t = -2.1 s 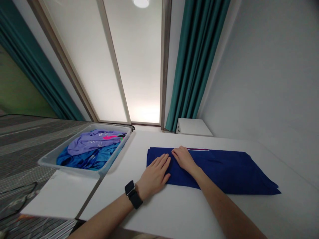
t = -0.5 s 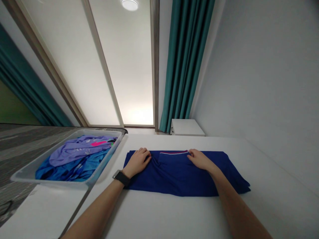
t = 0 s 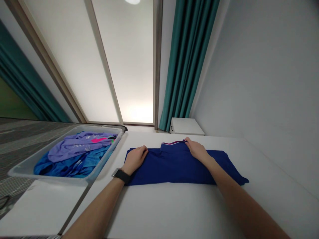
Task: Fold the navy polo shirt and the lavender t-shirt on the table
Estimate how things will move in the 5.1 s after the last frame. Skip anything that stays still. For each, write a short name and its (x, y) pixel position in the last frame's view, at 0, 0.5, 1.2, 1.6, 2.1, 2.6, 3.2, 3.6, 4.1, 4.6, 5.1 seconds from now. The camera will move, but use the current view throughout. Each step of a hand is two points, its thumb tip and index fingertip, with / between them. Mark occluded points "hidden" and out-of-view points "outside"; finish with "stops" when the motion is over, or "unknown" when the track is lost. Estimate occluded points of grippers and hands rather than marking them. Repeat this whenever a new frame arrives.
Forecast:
navy polo shirt: (178, 165) (179, 165) (178, 163) (179, 169) (183, 170) (183, 170) (178, 172) stops
left hand: (147, 151)/(147, 152) (147, 148)/(148, 147) (174, 176)/(176, 163) (162, 166)/(166, 155) (151, 170)/(151, 157) (138, 160)/(140, 152) (132, 154)/(135, 147) (130, 153)/(133, 146) (136, 161)/(139, 152) (145, 170)/(147, 158) (147, 173)/(146, 157)
right hand: (186, 143)/(185, 142) (184, 144)/(185, 144) (184, 144)/(186, 144) (188, 149)/(189, 148) (156, 165)/(153, 156) (154, 169)/(154, 156) (147, 155)/(146, 152) (146, 152)/(148, 151) (143, 173)/(144, 158) (150, 169)/(150, 156) (156, 169)/(155, 156)

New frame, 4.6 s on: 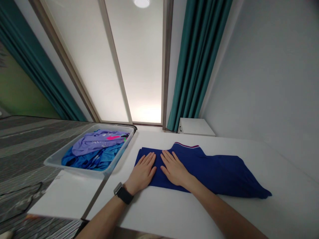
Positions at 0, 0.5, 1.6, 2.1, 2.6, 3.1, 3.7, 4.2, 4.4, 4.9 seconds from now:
navy polo shirt: (190, 171) (190, 171) (190, 171) (190, 171) (190, 171) (192, 168) (192, 169) (187, 169) (187, 169) (182, 170)
left hand: (156, 168)/(158, 156) (158, 170)/(157, 155) (159, 174)/(162, 161) (186, 179)/(189, 164) (190, 180)/(191, 166) (190, 175)/(192, 164) (215, 160)/(212, 161) (213, 158)/(210, 159) (213, 158)/(210, 159) (211, 158)/(212, 158)
right hand: (161, 167)/(160, 155) (167, 167)/(166, 155) (192, 168)/(188, 155) (198, 166)/(192, 155) (210, 159)/(202, 154) (225, 162)/(225, 167) (224, 160)/(222, 161) (234, 169)/(227, 163) (240, 184)/(234, 173) (237, 180)/(229, 171)

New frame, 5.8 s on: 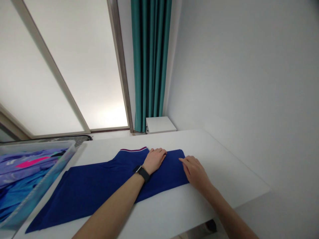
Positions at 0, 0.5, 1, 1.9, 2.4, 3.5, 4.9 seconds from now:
left hand: (165, 155)/(166, 155) (165, 156)/(164, 155) (162, 154)/(158, 154) (157, 148)/(156, 148) (122, 149)/(125, 147) (107, 170)/(118, 157) (106, 167)/(115, 165)
right hand: (183, 163)/(178, 159) (171, 170)/(171, 157) unknown

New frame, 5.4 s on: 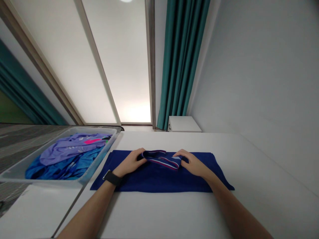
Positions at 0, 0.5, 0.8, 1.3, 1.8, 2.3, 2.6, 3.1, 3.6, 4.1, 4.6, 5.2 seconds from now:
navy polo shirt: (161, 173) (161, 171) (161, 171) (162, 172) (161, 171) (162, 179) (162, 180) (163, 175) (162, 173) (162, 171) stops
left hand: (149, 158)/(150, 157) (147, 162)/(152, 150) (142, 157)/(150, 149) (145, 152)/(147, 146) (144, 150)/(146, 147) (137, 163)/(140, 168) (135, 174)/(148, 172) (143, 165)/(151, 161) (150, 152)/(147, 158) (149, 150)/(148, 153) (143, 150)/(142, 153) (184, 155)/(180, 154)
right hand: (179, 161)/(173, 158) (180, 152)/(173, 152) (182, 161)/(173, 149) (180, 154)/(177, 157) (181, 149)/(178, 151) (188, 164)/(178, 164) (190, 176)/(174, 172) (183, 165)/(177, 169) (178, 155)/(177, 160) (182, 157)/(179, 159) (186, 153)/(190, 158) (200, 148)/(197, 151)

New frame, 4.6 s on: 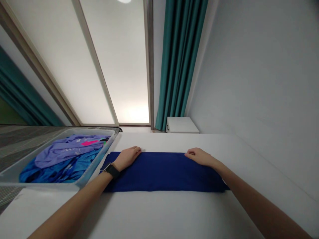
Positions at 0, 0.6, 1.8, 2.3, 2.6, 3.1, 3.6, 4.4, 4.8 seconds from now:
left hand: (141, 152)/(141, 154) (182, 157)/(178, 156) (179, 154)/(174, 157) (175, 151)/(169, 157) (163, 150)/(159, 154) (140, 152)/(139, 155) (139, 151)/(141, 152) (157, 155)/(156, 157) (159, 156)/(156, 156)
right hand: (184, 154)/(188, 160) (197, 149)/(194, 152) (201, 155)/(199, 151) (190, 164)/(190, 154) (190, 164)/(189, 154) (177, 154)/(173, 152) (162, 155)/(167, 159) (175, 151)/(175, 155) (170, 155)/(171, 157)

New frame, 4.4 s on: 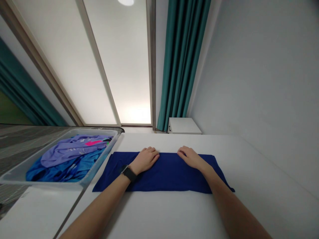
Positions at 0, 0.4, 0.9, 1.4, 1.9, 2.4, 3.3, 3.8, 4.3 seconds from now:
left hand: (160, 155)/(159, 158) (162, 157)/(158, 156) (153, 152)/(149, 156) (151, 150)/(149, 153) (149, 152)/(145, 156) (147, 151)/(144, 154) (149, 151)/(146, 155) (137, 148)/(138, 151) (131, 155)/(131, 159)
right hand: (178, 152)/(177, 155) (172, 155)/(174, 158) (173, 154)/(175, 158) (175, 153)/(172, 155) (186, 152)/(189, 156) (185, 152)/(186, 155) (188, 151)/(187, 152) (188, 150)/(185, 150) (146, 151)/(144, 150)

